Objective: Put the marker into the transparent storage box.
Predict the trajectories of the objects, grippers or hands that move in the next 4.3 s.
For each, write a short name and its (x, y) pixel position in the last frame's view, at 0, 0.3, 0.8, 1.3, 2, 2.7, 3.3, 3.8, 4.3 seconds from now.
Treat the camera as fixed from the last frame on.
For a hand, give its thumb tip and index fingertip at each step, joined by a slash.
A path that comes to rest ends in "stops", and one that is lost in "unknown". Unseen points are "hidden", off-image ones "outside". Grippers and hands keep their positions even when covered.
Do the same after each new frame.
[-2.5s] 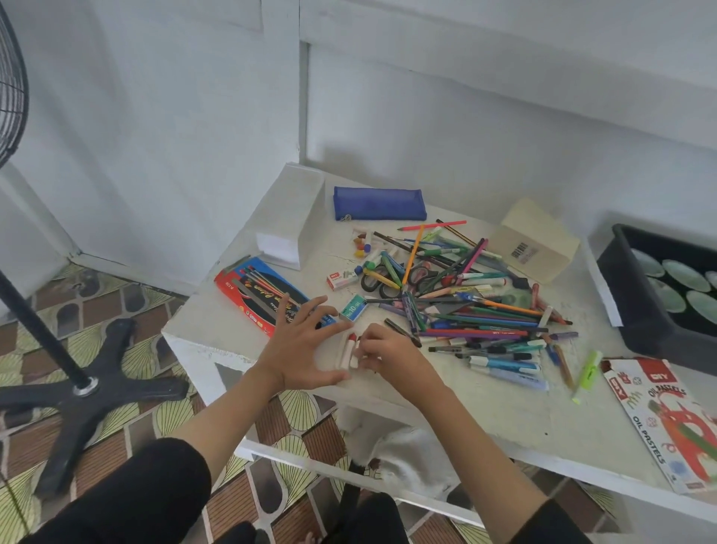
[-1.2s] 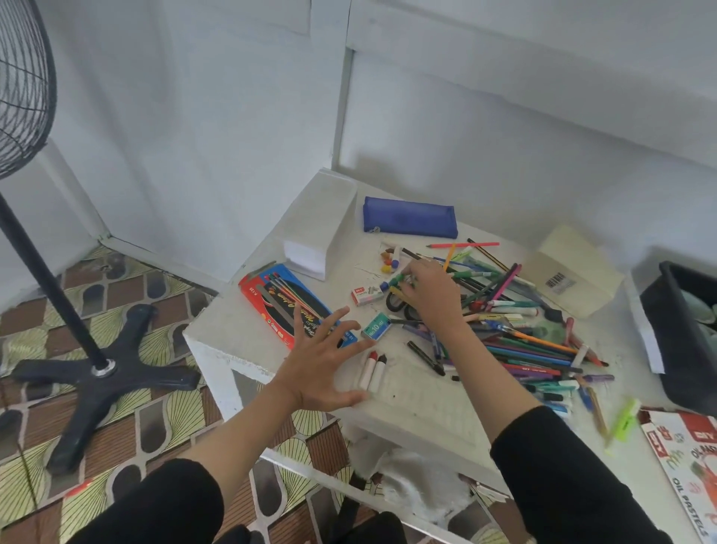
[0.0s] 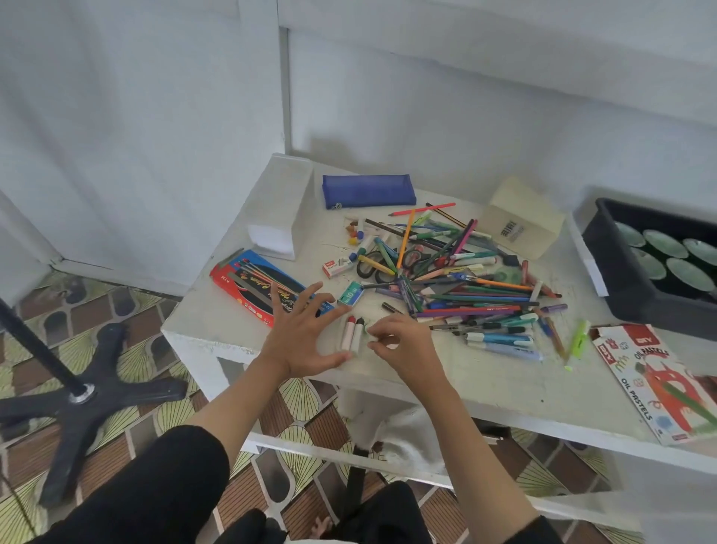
light green-tipped pastel marker: hidden hidden hidden (370, 241) (381, 240) (383, 330) (371, 332) stops
right hand: (373, 343)/(370, 332) (370, 347)/(365, 342) (374, 292)/(372, 290) (379, 247)/(359, 235) (373, 238)/(373, 234) (387, 336)/(377, 329) (373, 346)/(367, 344) (376, 299)/(374, 299) (368, 239)/(361, 241)

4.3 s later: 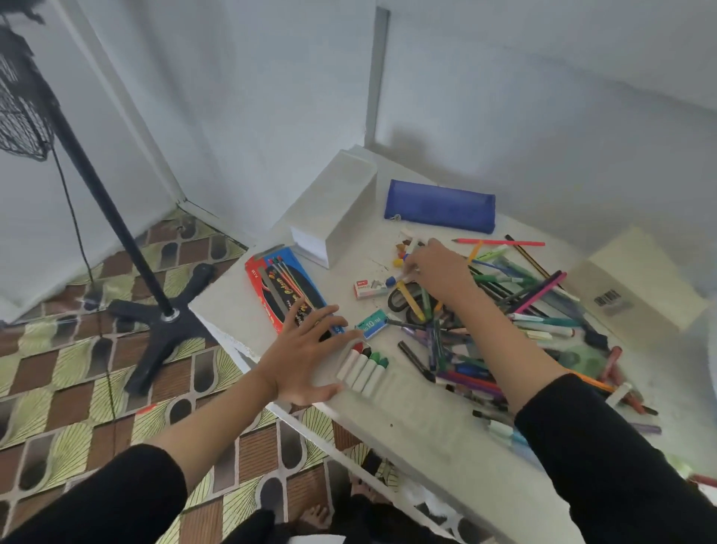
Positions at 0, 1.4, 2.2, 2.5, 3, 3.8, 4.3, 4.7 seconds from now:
light orange-tipped pastel marker: (408, 260) (412, 367) (376, 380) (376, 381) stops
blue-tipped pastel marker: (395, 278) (395, 278) (395, 278) (395, 278) (395, 278) (388, 265) (410, 334) (393, 388)
left hand: (345, 383)/(360, 332) (342, 385)/(357, 333) (341, 382)/(356, 332) (340, 381)/(356, 331) (336, 376)/(349, 328) (335, 370)/(351, 326) (336, 373)/(352, 326) (335, 379)/(351, 328)
right hand: (411, 267)/(404, 266) (411, 363)/(417, 362) (380, 393)/(382, 378) (385, 381)/(385, 375) (399, 299)/(400, 305) (401, 259)/(402, 256) (429, 342)/(431, 331) (395, 396)/(394, 387)

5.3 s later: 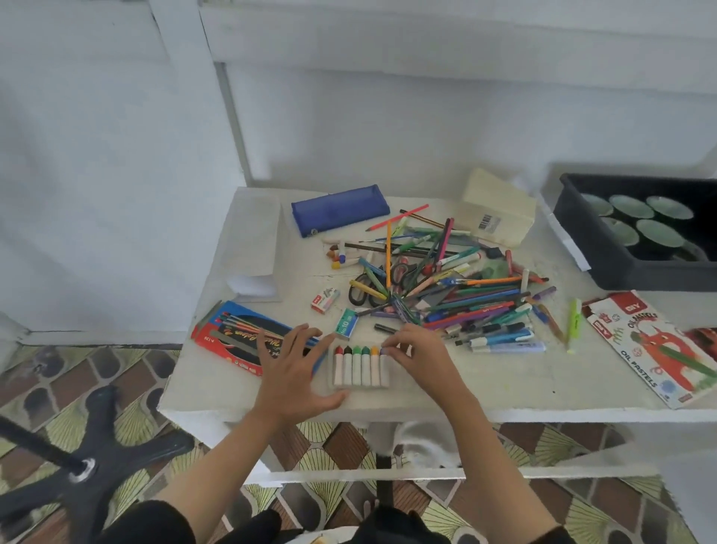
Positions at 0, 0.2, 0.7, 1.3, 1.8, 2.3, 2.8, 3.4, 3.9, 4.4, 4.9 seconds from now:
indigo-tipped pastel marker: (350, 260) (350, 260) (349, 255) (349, 249) (376, 250) (402, 304) (401, 337) (392, 362) stops
left hand: (349, 390)/(332, 338) (350, 386)/(332, 340) (349, 374)/(332, 335) stops
right hand: (387, 349)/(383, 347) (379, 296)/(375, 294) (351, 255)/(331, 253) (350, 250)/(335, 240) (361, 250)/(366, 247) (405, 309)/(399, 292) (402, 339)/(400, 328) (395, 377)/(398, 371) (384, 371)/(385, 361) (349, 258)/(345, 260) (341, 251)/(332, 250)

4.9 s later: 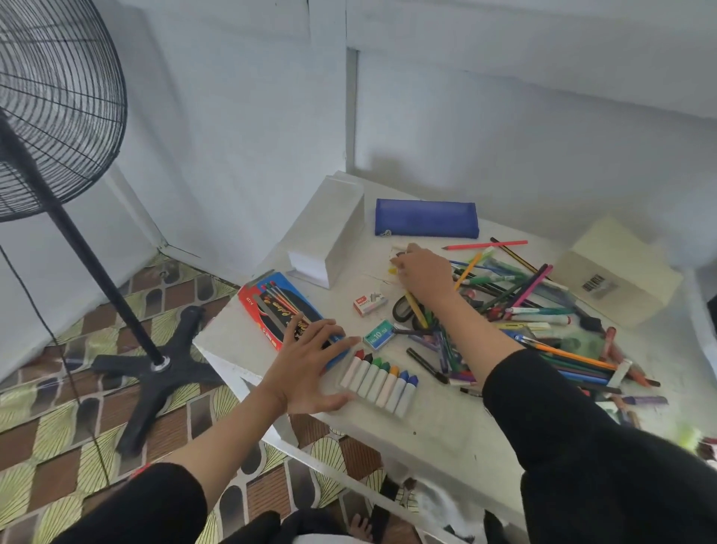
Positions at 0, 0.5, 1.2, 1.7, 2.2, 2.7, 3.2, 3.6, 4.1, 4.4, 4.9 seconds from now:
yellow-tipped pastel marker: (399, 270) (441, 287) (437, 394) (417, 400) stops
white pastel marker: (408, 250) (408, 250) (408, 250) (408, 250) (408, 250) (408, 250) (408, 250) (406, 247) (400, 233) (436, 247) (447, 351)
right hand: (404, 259)/(397, 257) (440, 282)/(442, 276) (436, 385)/(436, 381) (413, 417)/(417, 401) (414, 417)/(417, 407) (425, 378)/(428, 385) (441, 264)/(439, 267) (414, 240)/(414, 237) (406, 225)/(411, 230) (430, 243)/(433, 239) (457, 350)/(457, 346)

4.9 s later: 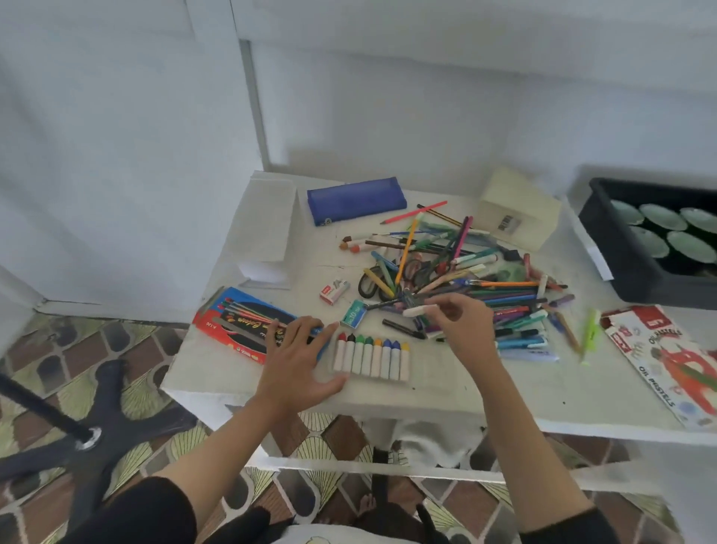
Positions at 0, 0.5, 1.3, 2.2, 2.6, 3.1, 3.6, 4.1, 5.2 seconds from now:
white pastel marker: (420, 311) (424, 345) (414, 366) stops
brown-tipped pastel marker: (357, 238) (357, 238) (357, 238) (357, 238) (356, 240) (373, 222) (434, 302) (435, 354) (420, 364)
right hand: (429, 307)/(427, 304) (427, 347)/(432, 349) (417, 368)/(413, 363) (370, 228)/(363, 230) (367, 226)/(363, 228) (373, 218)/(374, 222) (435, 304)/(438, 299) (435, 361)/(430, 352) (403, 278)/(399, 279)

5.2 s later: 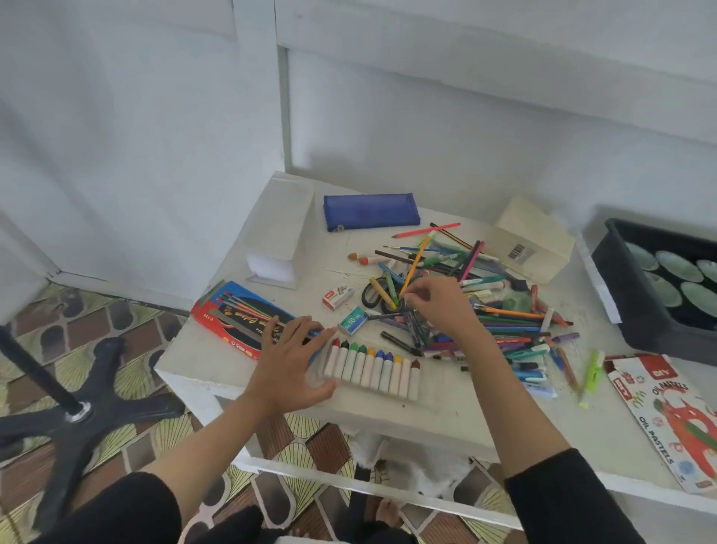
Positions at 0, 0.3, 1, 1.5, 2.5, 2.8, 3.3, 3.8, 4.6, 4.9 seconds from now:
ochre-tipped pastel marker: (362, 257) (362, 257) (360, 240) (403, 253) (436, 384) (423, 383) stops
red-orange-tipped pastel marker: (372, 261) (372, 261) (372, 261) (372, 261) (372, 261) (372, 261) (372, 261) (372, 261) (369, 255) (367, 235)
right hand: (407, 292)/(402, 293) (385, 251)/(382, 253) (356, 231)/(359, 233) (398, 247)/(395, 244) (429, 385)/(427, 376) (423, 390)/(417, 380) (423, 379)/(418, 372) (414, 295)/(410, 295) (364, 245)/(366, 245) (360, 236)/(358, 233)

